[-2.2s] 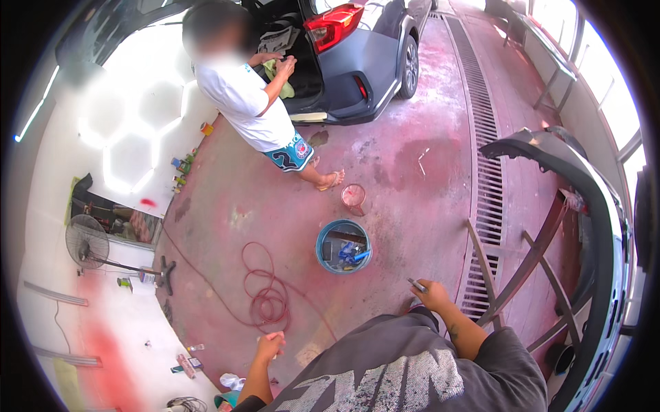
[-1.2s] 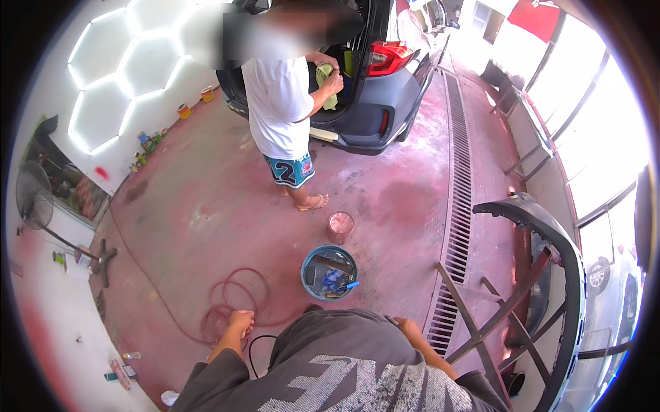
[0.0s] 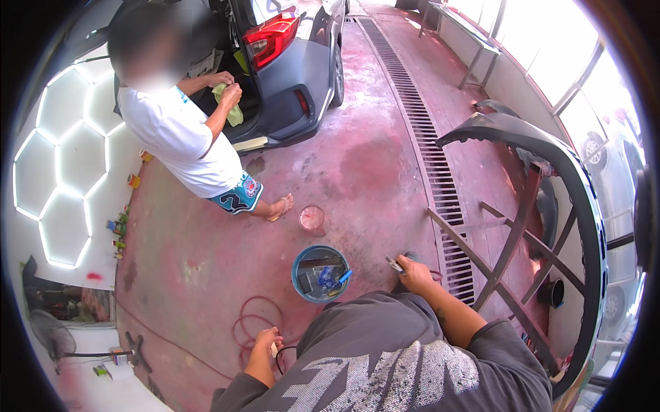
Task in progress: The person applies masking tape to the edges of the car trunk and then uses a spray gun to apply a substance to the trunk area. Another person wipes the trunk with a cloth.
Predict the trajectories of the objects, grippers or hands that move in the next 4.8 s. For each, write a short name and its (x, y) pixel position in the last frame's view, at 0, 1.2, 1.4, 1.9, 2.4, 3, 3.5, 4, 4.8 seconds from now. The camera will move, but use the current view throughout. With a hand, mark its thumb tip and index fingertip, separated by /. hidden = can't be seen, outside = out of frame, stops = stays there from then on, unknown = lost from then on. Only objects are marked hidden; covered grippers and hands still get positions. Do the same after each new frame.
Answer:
metal air blow gun: (395, 265) (419, 166) (399, 123) (367, 81) (341, 49) (337, 67) (330, 90) (324, 114) (306, 111)
roll of masking tape: (273, 349) (328, 266) (313, 225) (290, 174) hidden hidden hidden hidden hidden
red air hose: (254, 324) (315, 231) (305, 182) (307, 133) (310, 95) (310, 73) (297, 100) (270, 163) (239, 221)
left hand: (276, 329)/(277, 330) (337, 244)/(337, 250) (323, 203)/(324, 210) (291, 156)/(292, 164) (338, 157)/(337, 167) (361, 108)/(360, 119) (371, 124)/(373, 135) (344, 204)/(344, 215) (373, 236)/(375, 244)
right hand: (400, 271)/(399, 264) (420, 169)/(420, 169) (397, 126)/(400, 127) (362, 81)/(363, 85) (338, 50)/(341, 53) (335, 70)/(339, 69) (329, 94)/(333, 93) (321, 119)/(325, 118) (308, 116)/(311, 113)

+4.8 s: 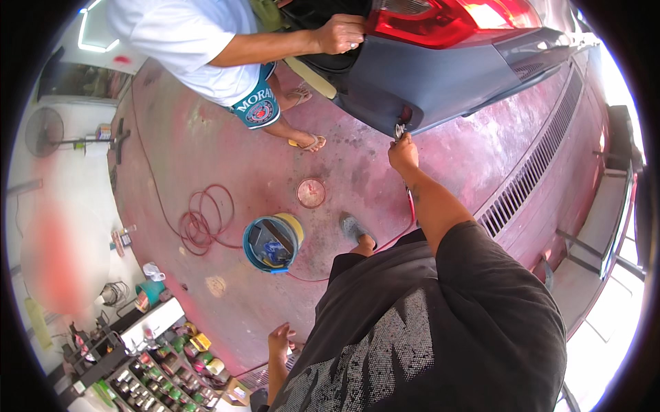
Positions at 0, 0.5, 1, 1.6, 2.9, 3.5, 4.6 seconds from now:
metal air blow gun: (399, 132) (392, 125) (397, 136) (378, 127) (336, 101) (343, 118) (393, 141)
red air hose: (200, 224) (186, 238) (189, 226) (193, 213) (191, 221) (196, 220) (208, 214)
left hand: (289, 326)/(290, 323) (289, 327)/(290, 324) (288, 323)/(292, 324) (344, 336)/(347, 335) (347, 344)/(349, 342) (355, 346)/(357, 344) (317, 340)/(318, 338)
right hand: (392, 142)/(402, 139) (386, 136)/(397, 133) (396, 148)/(401, 141) (381, 136)/(385, 130) (333, 115)/(343, 109) (342, 131)/(353, 120) (387, 150)/(396, 145)

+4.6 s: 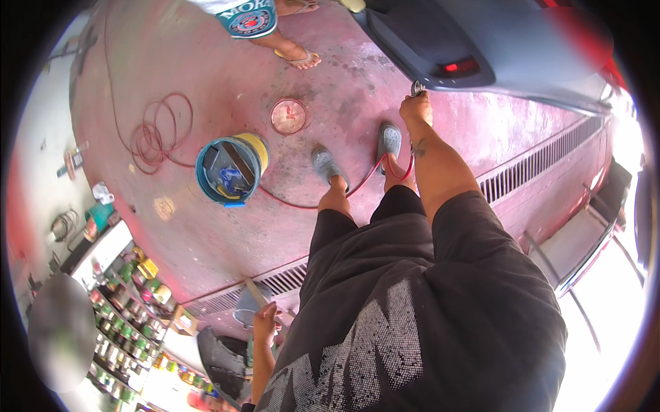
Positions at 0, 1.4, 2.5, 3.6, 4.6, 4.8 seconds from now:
metal air blow gun: (417, 90) (505, 119) (527, 119) (523, 129) (459, 127) (475, 152)
roll of masking tape: hidden (488, 153) (513, 147) (458, 135) (438, 129) (434, 128)
red air hose: (154, 139) (482, 134) (523, 143) (464, 148) (289, 150) (300, 169)
left hand: (275, 305)/(275, 302) (492, 179)/(481, 167) (513, 171)/(504, 162) (464, 164)/(452, 154) (407, 162)/(398, 159) (435, 173)/(438, 147)
right hand: (406, 97)/(418, 95) (502, 119)/(500, 125) (526, 119)/(523, 122) (518, 132)/(518, 135) (457, 127)/(455, 121) (472, 148)/(468, 145)

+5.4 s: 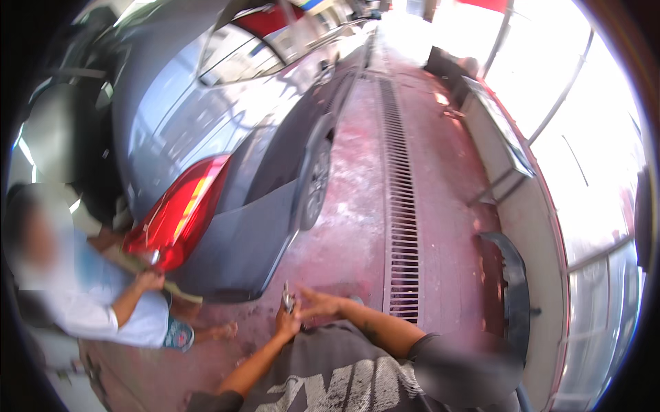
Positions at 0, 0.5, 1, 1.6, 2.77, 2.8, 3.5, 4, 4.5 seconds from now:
metal air blow gun: (288, 300) (325, 277) (326, 274) (274, 293) (240, 306) (240, 304) (199, 284) (212, 269) (249, 219)
red air hose: (200, 390) (199, 402) (192, 381) (192, 388) (174, 395) (174, 394) (178, 411) (183, 399) (194, 385)
left hand: (302, 301)/(297, 295) (339, 271)/(339, 261) (334, 271)/(331, 263) (279, 287)/(283, 290) (249, 305)/(250, 310) (249, 304)/(249, 309) (209, 284)/(213, 288) (218, 267)/(222, 273) (260, 223)/(260, 231)
right hand: (299, 313)/(298, 285) (329, 269)/(322, 275) (378, 231)/(379, 236) (455, 277)/(462, 274) (408, 283)/(417, 278) (409, 283)/(418, 278) (398, 279)/(403, 274) (397, 288)/(403, 285) (396, 295)/(402, 295)

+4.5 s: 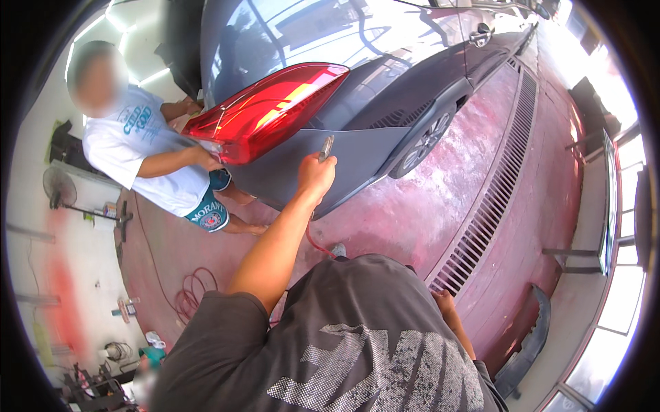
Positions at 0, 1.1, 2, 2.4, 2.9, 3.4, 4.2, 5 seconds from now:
metal air blow gun: (326, 149) (396, 207) (293, 278) (270, 277) (235, 258) (238, 264) (245, 247) (195, 169)
red air hose: (192, 296) (194, 286) (178, 307) (167, 311) (150, 313) (151, 317) (154, 318) (132, 259)
left hand: (336, 159)/(332, 168) (398, 214)/(391, 210) (298, 283)/(290, 275) (275, 287)/(270, 272) (239, 265)/(238, 256) (243, 274)/(244, 269) (250, 250)/(253, 254) (197, 180)/(198, 181)
right hand: (433, 293)/(438, 296) (444, 326)/(448, 323) (431, 258)/(430, 254) (383, 283)/(385, 276) (354, 328)/(359, 323) (344, 319)/(348, 313) (394, 314)/(399, 309) (372, 304)/(375, 299)

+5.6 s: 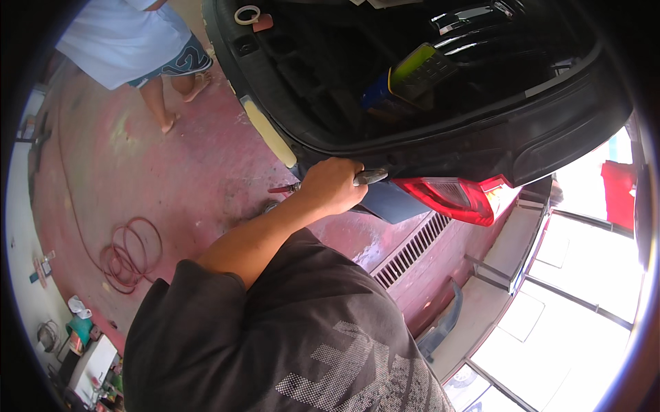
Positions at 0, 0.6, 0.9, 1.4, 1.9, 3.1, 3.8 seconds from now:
metal air blow gun: (370, 176) (370, 172) (366, 171) (360, 163) (340, 163) (353, 169) (299, 154)
red air hose: (124, 260) (125, 255) (125, 255) (121, 257) (326, 215) hidden (136, 255)
left hand: (361, 183)/(357, 175) (359, 178)/(358, 174) (355, 177)/(355, 170) (354, 173)/(350, 170) (345, 168)/(335, 166) (356, 175)/(347, 173) (296, 171)/(288, 165)
right hand: (386, 302)/(388, 296) (381, 309)/(383, 304) (380, 309)/(382, 305) (377, 311)/(380, 306) (375, 310)/(374, 305) (367, 318)/(367, 313) (370, 312)/(371, 308)

